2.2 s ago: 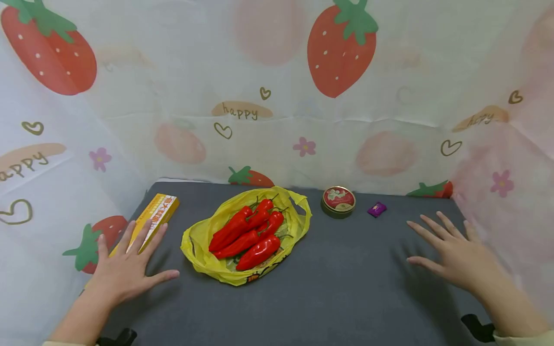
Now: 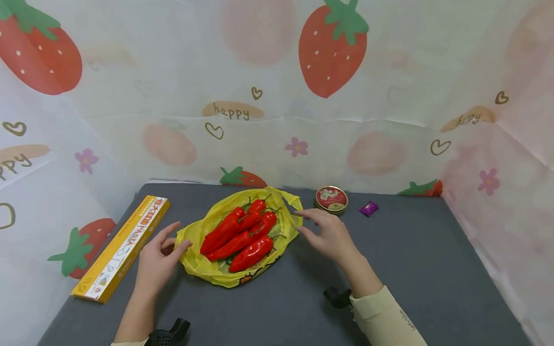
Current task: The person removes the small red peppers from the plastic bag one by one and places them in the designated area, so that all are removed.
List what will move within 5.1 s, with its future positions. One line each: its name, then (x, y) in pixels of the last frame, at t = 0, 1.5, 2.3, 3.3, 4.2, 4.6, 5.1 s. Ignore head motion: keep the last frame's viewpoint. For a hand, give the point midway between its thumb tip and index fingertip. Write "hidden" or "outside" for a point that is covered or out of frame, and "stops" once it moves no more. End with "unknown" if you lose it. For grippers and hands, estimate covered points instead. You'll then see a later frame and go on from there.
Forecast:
red pepper: (222, 231) (222, 232) (223, 229) (289, 226) (358, 240) (388, 249) (418, 257)
right hand: (291, 219) (230, 215) (228, 220) (291, 201) (353, 214) (377, 222) (400, 229)

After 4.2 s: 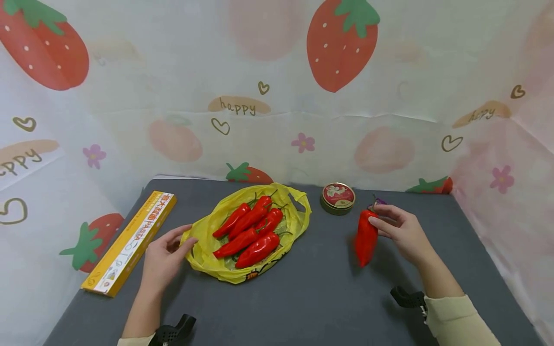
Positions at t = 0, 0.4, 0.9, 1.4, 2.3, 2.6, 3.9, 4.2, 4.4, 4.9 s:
red pepper: (366, 237) (397, 247) (427, 255) (436, 260) stops
right hand: (361, 211) (385, 219) (409, 227) (416, 231) (405, 209) (388, 202) (311, 209) (289, 221) (280, 225) (268, 232)

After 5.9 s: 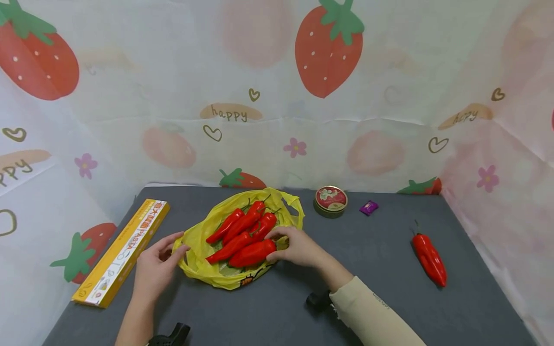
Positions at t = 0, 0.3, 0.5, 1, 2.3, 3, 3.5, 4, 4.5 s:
red pepper: (253, 254) (273, 242) (291, 234) (318, 237) (406, 253) (413, 256) (414, 259) stops
right hand: (264, 242) (275, 221) (288, 212) (315, 211) (391, 224) (394, 228) (396, 229) (390, 219) (367, 215)

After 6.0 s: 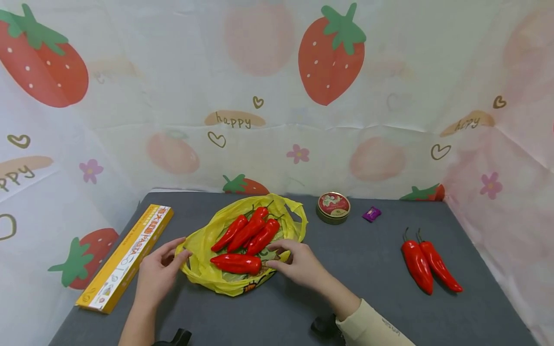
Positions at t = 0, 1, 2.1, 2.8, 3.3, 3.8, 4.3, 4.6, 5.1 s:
red pepper: (238, 263) (236, 261) (306, 245) (374, 257) (402, 263) (404, 267) stops
right hand: (264, 251) (248, 257) (313, 220) (360, 230) (382, 236) (386, 239) (373, 226) (350, 221) (311, 222)

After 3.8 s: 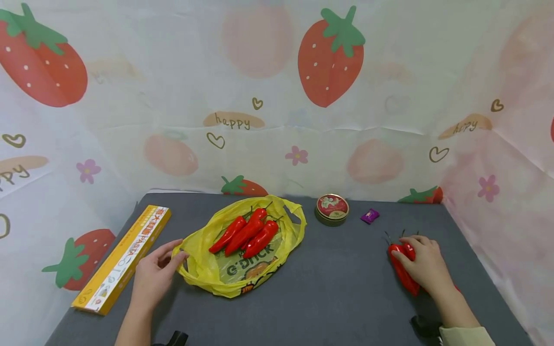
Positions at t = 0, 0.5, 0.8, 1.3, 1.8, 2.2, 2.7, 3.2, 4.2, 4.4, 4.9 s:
red pepper: (246, 232) (246, 232) (246, 232) (246, 232) (246, 232) (246, 232) (243, 234) (242, 230) (286, 242) (308, 246) (352, 257)
right hand: (385, 242) (372, 228) (348, 223) (310, 224) (272, 216) (255, 212) (251, 221) (246, 219) (284, 212) (303, 216) (343, 227)

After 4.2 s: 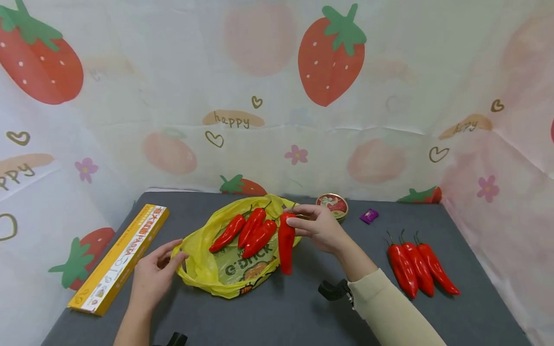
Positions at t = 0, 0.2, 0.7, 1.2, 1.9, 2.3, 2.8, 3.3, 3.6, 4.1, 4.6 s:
red pepper: (286, 242) (307, 246) (351, 257) (384, 266) stops
red pepper: (261, 238) (261, 238) (261, 238) (261, 238) (261, 238) (261, 238) (261, 238) (261, 238) (261, 238) (259, 240) (251, 253)
right hand: (284, 212) (303, 215) (342, 227) (367, 236) (367, 240) (361, 240) (326, 228) (281, 216) (269, 216) (261, 223) (258, 237)

